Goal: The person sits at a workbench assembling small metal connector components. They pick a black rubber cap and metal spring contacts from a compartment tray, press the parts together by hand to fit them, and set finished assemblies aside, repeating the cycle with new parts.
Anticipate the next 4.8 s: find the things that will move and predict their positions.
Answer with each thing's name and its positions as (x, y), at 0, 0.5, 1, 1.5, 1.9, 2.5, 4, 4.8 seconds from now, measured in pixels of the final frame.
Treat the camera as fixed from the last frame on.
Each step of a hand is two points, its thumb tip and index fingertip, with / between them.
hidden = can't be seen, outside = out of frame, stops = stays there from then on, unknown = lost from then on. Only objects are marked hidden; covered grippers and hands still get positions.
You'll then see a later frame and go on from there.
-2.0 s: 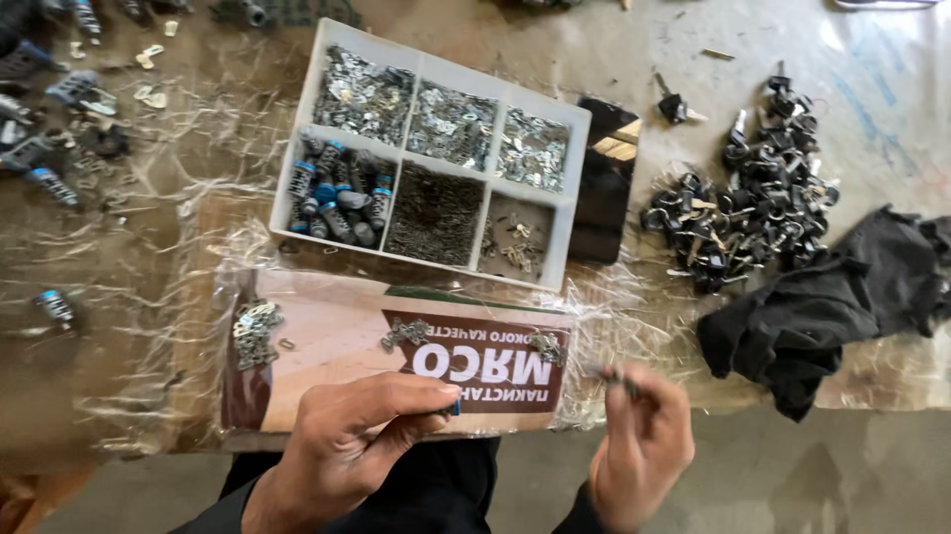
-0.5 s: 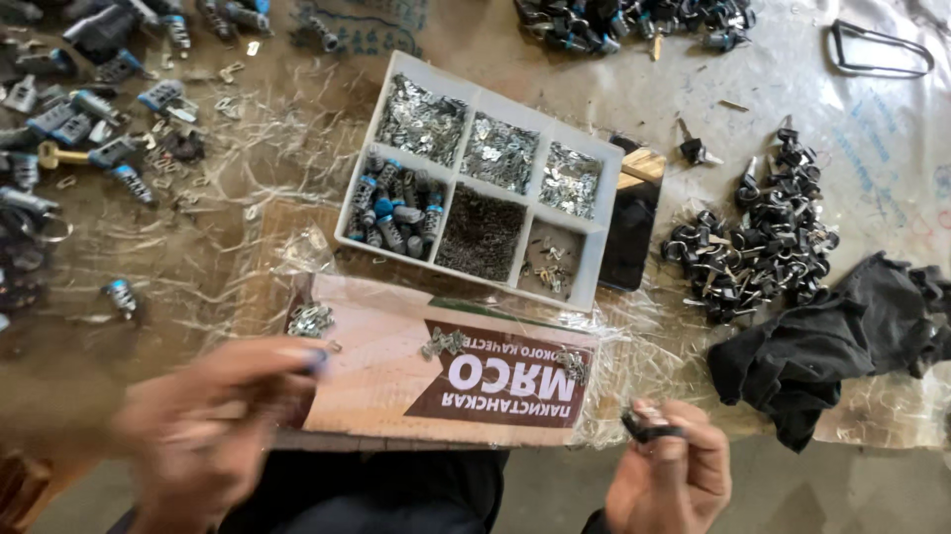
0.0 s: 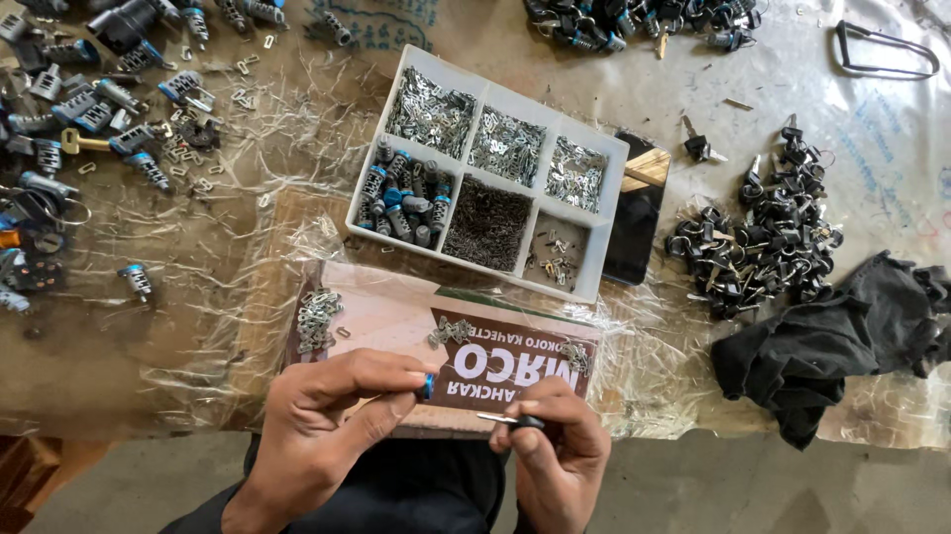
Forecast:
black-headed key: (519, 423) (488, 410) (462, 402) (461, 402) hidden hidden hidden hidden
pair of black-headed keys on a ring: (697, 147) (697, 147) (697, 147) (697, 147) (697, 147) (719, 134) (643, 341) (643, 341)
metal lock cylinder with blue cap: hidden hidden hidden hidden hidden hidden (515, 362) (513, 297)
left hand: (401, 401)/(416, 387) (414, 404)/(423, 388) (420, 412)/(414, 369) (401, 402)/(394, 381) (374, 376)/(368, 348) (463, 429)/(479, 400) (500, 404)/(529, 370) (517, 314)/(536, 257)
right hand: (525, 432)/(527, 406) (483, 415)/(489, 394) (451, 410)/(456, 389) (478, 411)/(482, 393) (667, 216)/(668, 172) (697, 137)/(717, 130) (521, 402)/(538, 371) (523, 302)/(535, 286)

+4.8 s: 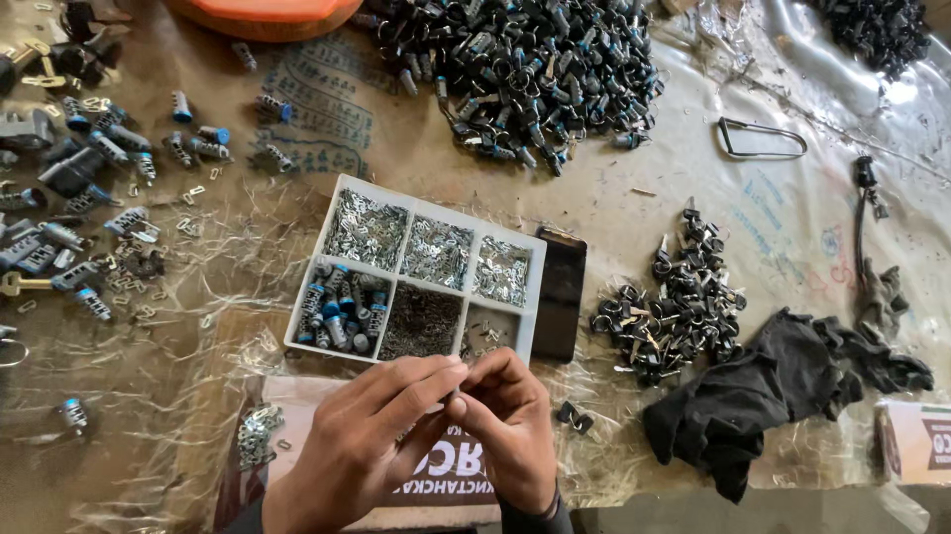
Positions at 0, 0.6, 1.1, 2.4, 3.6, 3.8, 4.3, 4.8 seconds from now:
metal lock cylinder with blue cap: (443, 399) (419, 336) (422, 342) (420, 335) (420, 335) (420, 336) (418, 330) (414, 324)
left hand: (445, 416)/(455, 368) (413, 356)/(417, 310) (423, 361)/(407, 320) (422, 356)/(408, 314) (418, 356)/(407, 314) (422, 358)/(408, 318) (414, 351)/(402, 311) (419, 344)/(400, 308)
right hand: (455, 399)/(466, 381) (425, 329)/(428, 315) (436, 337)/(433, 337) (431, 316)/(427, 302) (435, 312)/(437, 300) (426, 327)/(426, 314) (436, 313)/(434, 299) (447, 303)/(453, 297)

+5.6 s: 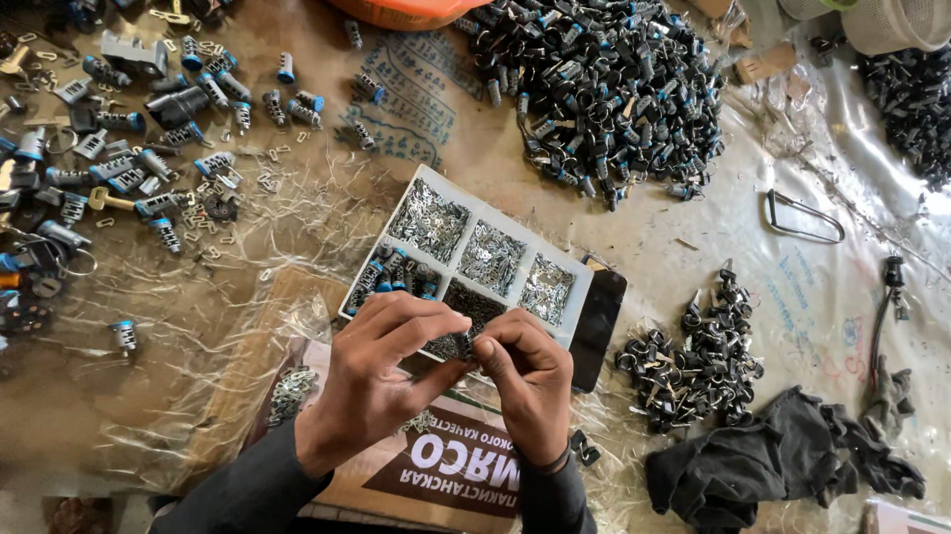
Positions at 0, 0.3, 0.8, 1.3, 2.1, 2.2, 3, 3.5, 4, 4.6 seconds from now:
right hand: (477, 342)/(480, 350) (480, 345)/(484, 351) (470, 325)/(477, 309) (469, 309)/(470, 299) (477, 338)/(481, 335) (473, 342)/(479, 334) (478, 345)/(478, 343) (488, 320)/(499, 305) (487, 336)/(484, 329) (469, 351)/(473, 345)

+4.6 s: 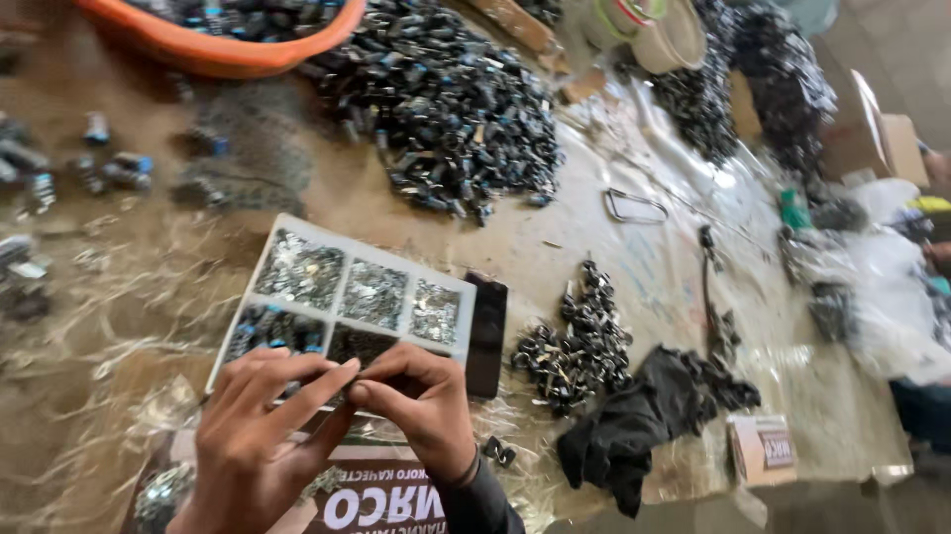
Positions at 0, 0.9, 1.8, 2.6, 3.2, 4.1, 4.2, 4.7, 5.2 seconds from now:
metal lock cylinder with blue cap: (348, 390) (367, 467) outside outside outside outside outside outside outside
left hand: (346, 401)/(345, 361) (365, 489)/(376, 444) outside outside outside outside outside outside outside
right hand: (363, 388)/(365, 381) (378, 471)/(375, 433) outside/(440, 497) outside outside outside outside outside outside

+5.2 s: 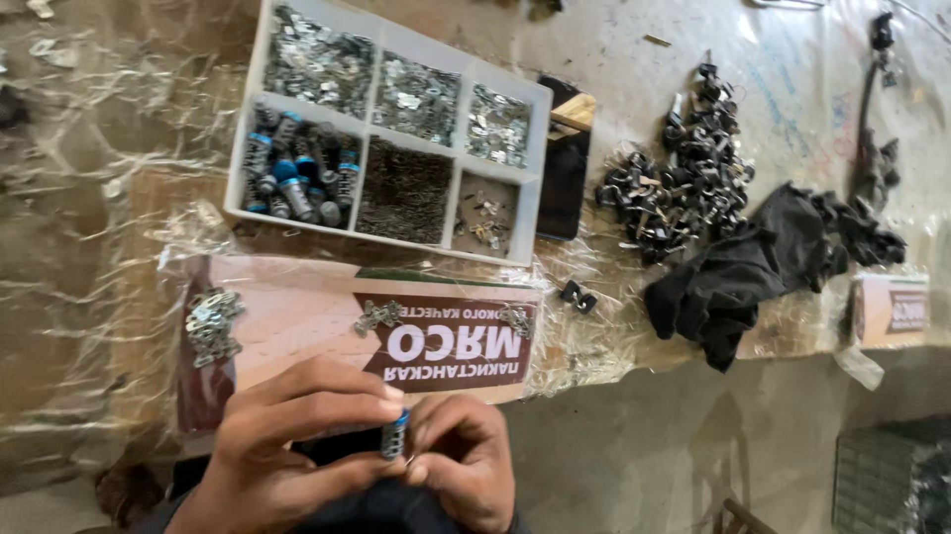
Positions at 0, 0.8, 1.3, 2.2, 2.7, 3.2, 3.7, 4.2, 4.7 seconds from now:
metal lock cylinder with blue cap: (394, 433) (408, 414) (355, 392) (407, 422) (404, 415) (393, 414) (407, 421) (402, 427) (127, 400)
left hand: (384, 466)/(384, 409) (403, 439)/(407, 390) (355, 424)/(348, 366) (393, 451)/(403, 395) (395, 442)/(398, 391) (392, 436)/(388, 386) (402, 441)/(404, 394) (394, 440)/(406, 397) (151, 425)/(86, 370)
right hand: (409, 456)/(423, 435) (423, 420)/(436, 403) (385, 396)/(399, 334) (423, 433)/(449, 425) (427, 417)/(443, 413) (427, 409)/(433, 397) (421, 429)/(434, 416) (415, 433)/(429, 407) (281, 412)/(284, 362)

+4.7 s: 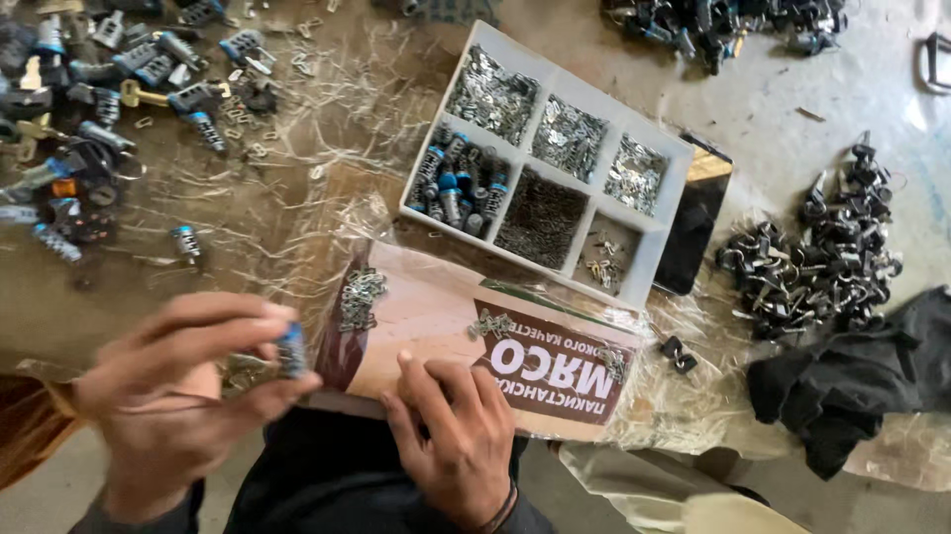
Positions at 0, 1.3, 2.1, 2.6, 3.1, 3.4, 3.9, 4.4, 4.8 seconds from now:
metal lock cylinder with blue cap: (291, 350) (502, 443) (477, 418) (466, 412) (497, 427) (497, 431) (504, 442) (475, 432) (423, 385)
left hand: (300, 376)/(273, 318) (484, 463)/(506, 414) (467, 442)/(478, 397) (451, 427)/(464, 387) (479, 448)/(493, 405) (483, 452)/(498, 406) (487, 460)/(510, 415) (460, 451)/(476, 409) (415, 410)/(417, 360)
right hand: (388, 395)/(403, 351) (513, 461)/(534, 461) (485, 406)/(507, 369) (473, 442)/(474, 428) (527, 451)/(542, 448) (503, 446)/(518, 442) (510, 447)/(522, 451) (483, 438)/(492, 405) (433, 399)/(477, 338)

